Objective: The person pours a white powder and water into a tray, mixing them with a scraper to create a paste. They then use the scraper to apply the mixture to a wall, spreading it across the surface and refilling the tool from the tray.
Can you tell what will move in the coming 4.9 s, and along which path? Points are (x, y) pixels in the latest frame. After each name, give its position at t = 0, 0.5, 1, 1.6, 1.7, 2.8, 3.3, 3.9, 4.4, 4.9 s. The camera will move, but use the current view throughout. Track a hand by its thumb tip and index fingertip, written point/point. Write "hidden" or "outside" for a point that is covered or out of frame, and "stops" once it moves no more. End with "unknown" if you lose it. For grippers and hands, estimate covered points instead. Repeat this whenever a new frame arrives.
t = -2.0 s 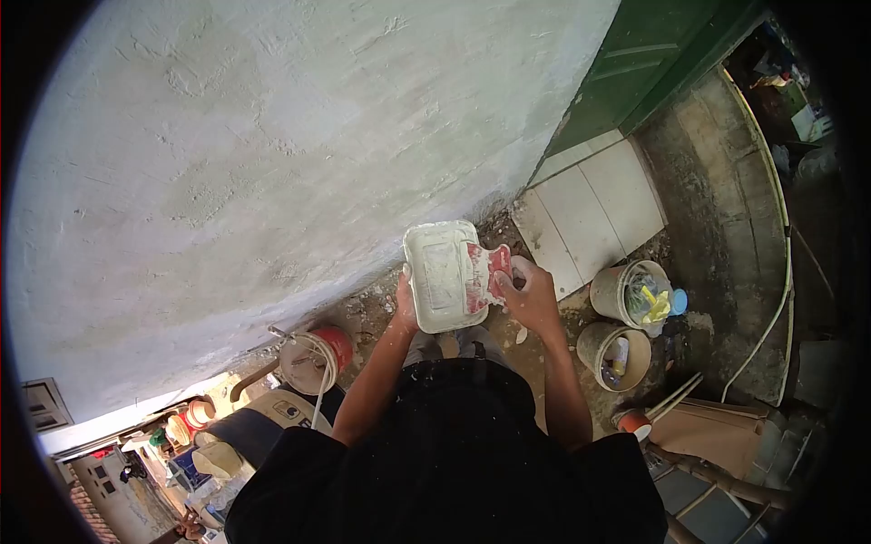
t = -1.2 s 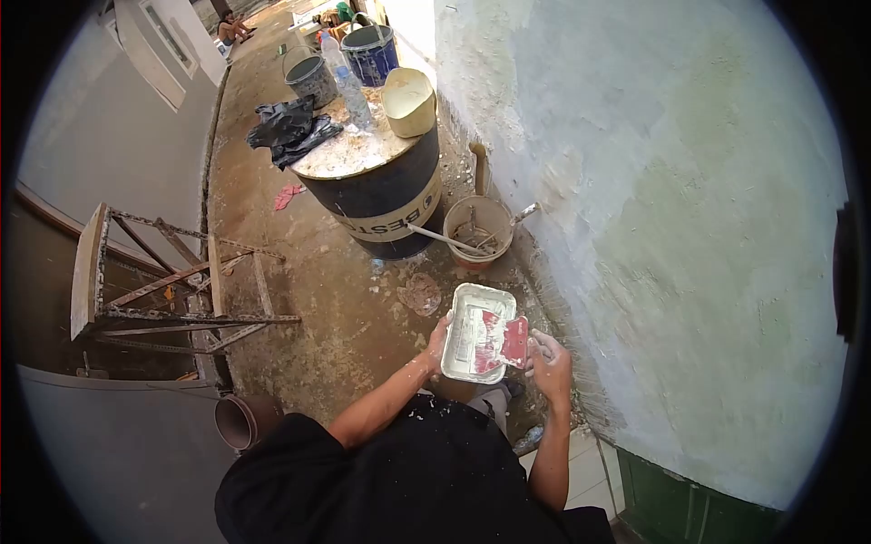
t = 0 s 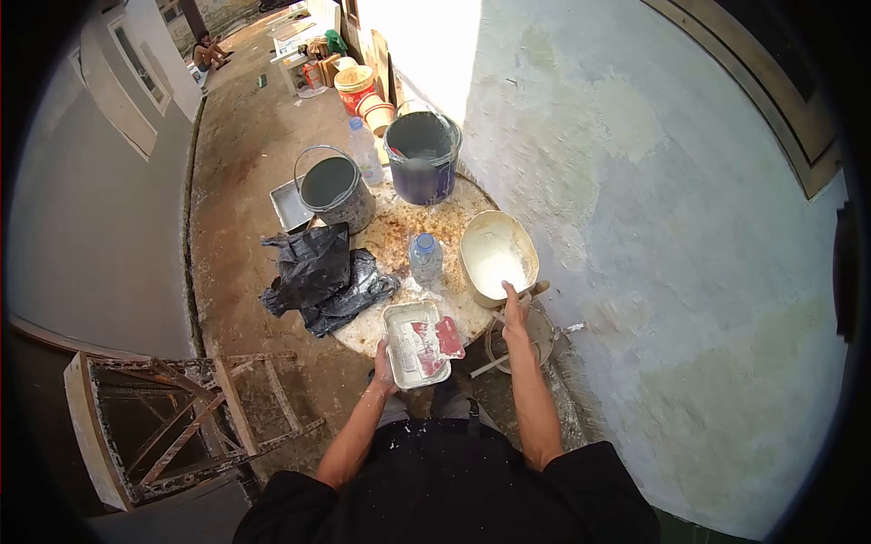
white rectangular plastic tray: (416, 344) (404, 329) (404, 324) (400, 326) stops
red plastic scraper: (438, 343) (422, 338) (422, 331) (412, 340) (410, 341) hidden hidden hidden (405, 348) (404, 348)
cream plastic tub of white powder: (498, 257) (502, 274) (485, 315) (425, 313) (419, 314) (390, 318) stops
left hand: (383, 335)/(412, 330) (382, 304)/(409, 320) (388, 302)/(409, 313) (386, 308)/(387, 305) (386, 310)/(385, 305) (380, 329)/(384, 319) stops
right hand: (502, 280)/(521, 286) (518, 297)/(522, 296) (500, 348)/(552, 328) (426, 338)/(464, 308) (418, 337)/(456, 308) (388, 348)/(409, 319) (390, 344)/(411, 319) stops

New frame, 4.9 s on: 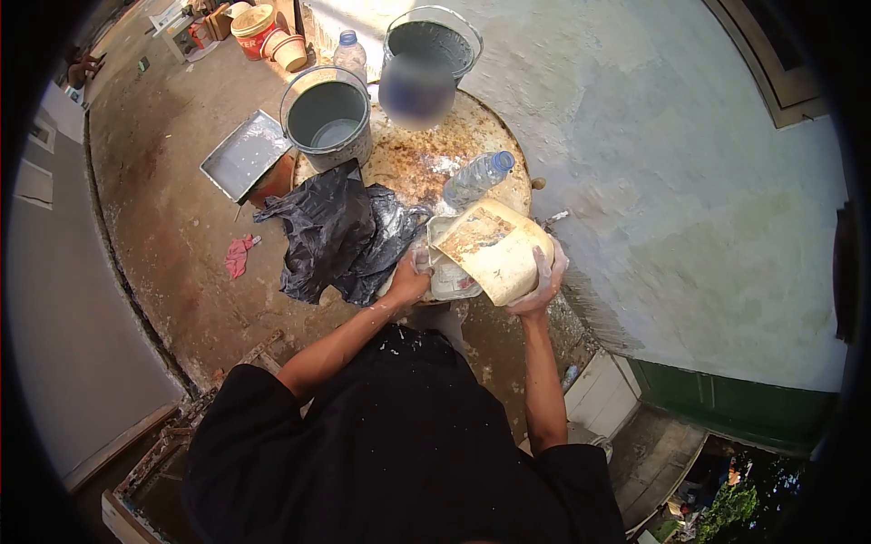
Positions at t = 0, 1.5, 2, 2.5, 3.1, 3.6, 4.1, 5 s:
red plastic scraper: (463, 279) (470, 277) (479, 256) stops
cream plastic tub of white powder: (494, 252) (509, 246) (568, 226) (540, 190) (532, 191) (540, 189) stops
clear plastic water bottle: (478, 180) (478, 180) (478, 180) (478, 180) (478, 180) (478, 180) (500, 191) (507, 316)
right hand: (494, 282)/(537, 246) (505, 277)/(553, 244) (598, 253)/(599, 238) (563, 211)/(546, 202) (547, 216)/(545, 221) (467, 192)/(512, 167) (492, 191)/(519, 179) (494, 311)/(511, 279)

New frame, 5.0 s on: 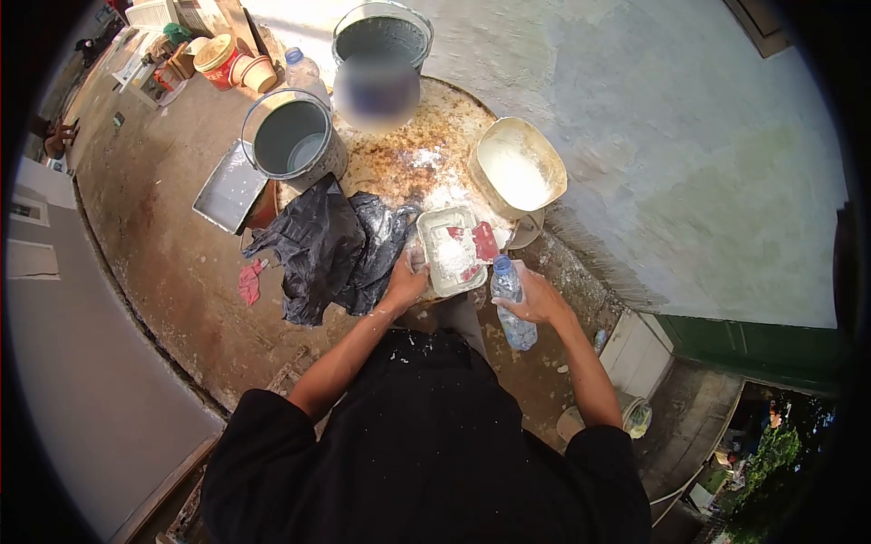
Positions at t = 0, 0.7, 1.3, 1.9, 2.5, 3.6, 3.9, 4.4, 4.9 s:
clear plastic water bottle: (513, 303) (511, 301) (509, 301) (509, 300) (507, 301) (457, 155) (449, 156) (457, 161) (455, 160)
left hand: (428, 264)/(425, 253) (427, 265)/(424, 254) (429, 265)/(425, 254) (406, 242)/(409, 239) (423, 255)/(421, 250) (422, 271)/(422, 263) (418, 270)/(417, 263) (426, 271)/(426, 264) (426, 269)/(425, 262)
right hand: (497, 301)/(511, 265) (489, 299)/(500, 258) (488, 297)/(497, 257) (486, 297)/(499, 257) (485, 298)/(495, 260) (444, 148)/(476, 124) (433, 152)/(464, 127) (444, 165)/(478, 136) (493, 253)/(503, 244)

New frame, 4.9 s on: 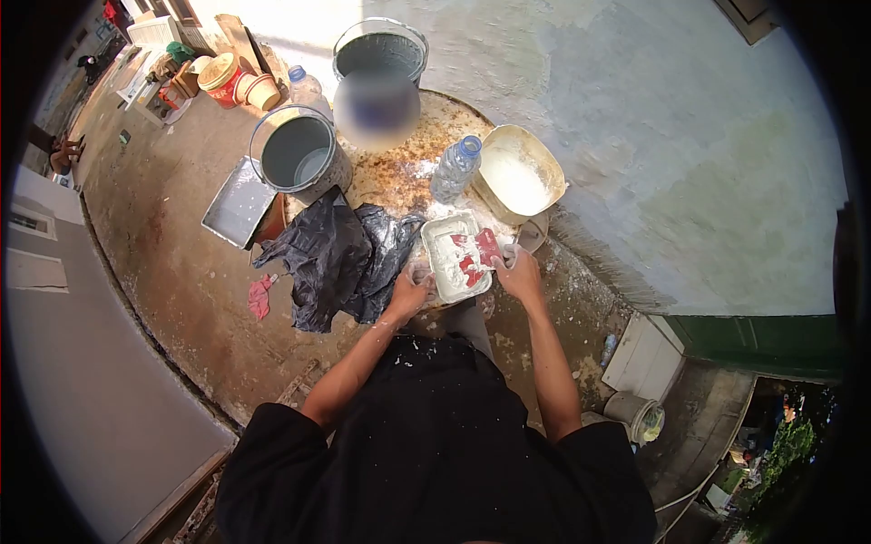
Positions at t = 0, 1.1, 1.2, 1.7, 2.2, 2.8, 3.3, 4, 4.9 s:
right hand: (496, 258)/(506, 248) (485, 253)/(486, 250) (481, 257)/(482, 254) (486, 255)/(488, 252) (493, 255)/(496, 255) (489, 256)/(494, 256) (494, 253)/(500, 255) (480, 253)/(486, 253) (490, 243)/(491, 245)

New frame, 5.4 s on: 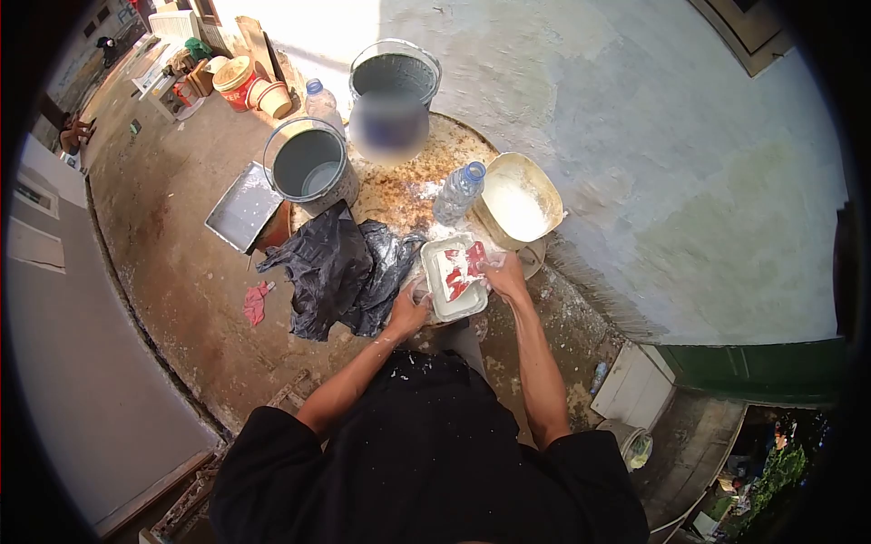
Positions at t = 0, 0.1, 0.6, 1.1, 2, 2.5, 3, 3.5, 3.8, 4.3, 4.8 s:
right hand: (482, 265)/(482, 264) (480, 264)/(480, 265) (479, 263)/(480, 262) (474, 263)/(481, 262) (479, 270)/(483, 269) (485, 278)/(486, 276) (482, 279)/(485, 280) (478, 281)/(479, 278) stops

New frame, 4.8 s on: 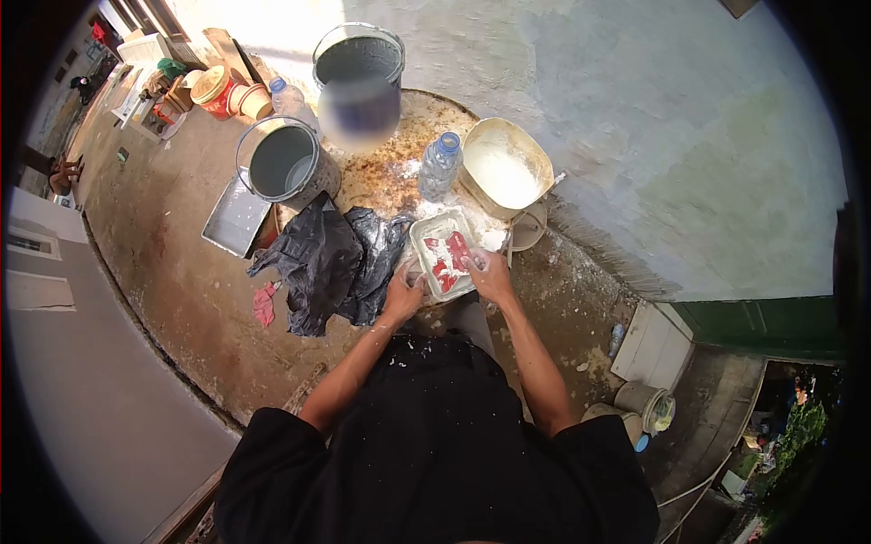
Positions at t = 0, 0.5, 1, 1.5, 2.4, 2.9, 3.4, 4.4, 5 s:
white rectangular plastic tray: (445, 254) (445, 254) (447, 254) (446, 255) (447, 255) (447, 254) (447, 254) (459, 261) (535, 285)
red plastic scraper: (450, 256) (458, 253) (488, 243) (478, 247) (482, 247) (477, 242) (484, 249) (484, 260) (565, 286)
left hand: (421, 276)/(415, 257) (424, 278)/(419, 258) (425, 277)/(419, 257) (425, 277)/(419, 258) (425, 278)/(419, 257) (424, 278)/(418, 258) (426, 277)/(420, 262) (415, 259)/(429, 263) (504, 251)/(545, 261)
right hand: (467, 259)/(469, 257) (475, 255)/(477, 251) (502, 248)/(504, 243) (485, 255)/(488, 256) (493, 250)/(496, 254) (489, 243)/(489, 241) (496, 252)/(497, 252) (498, 267)/(496, 264) (585, 295)/(581, 291)

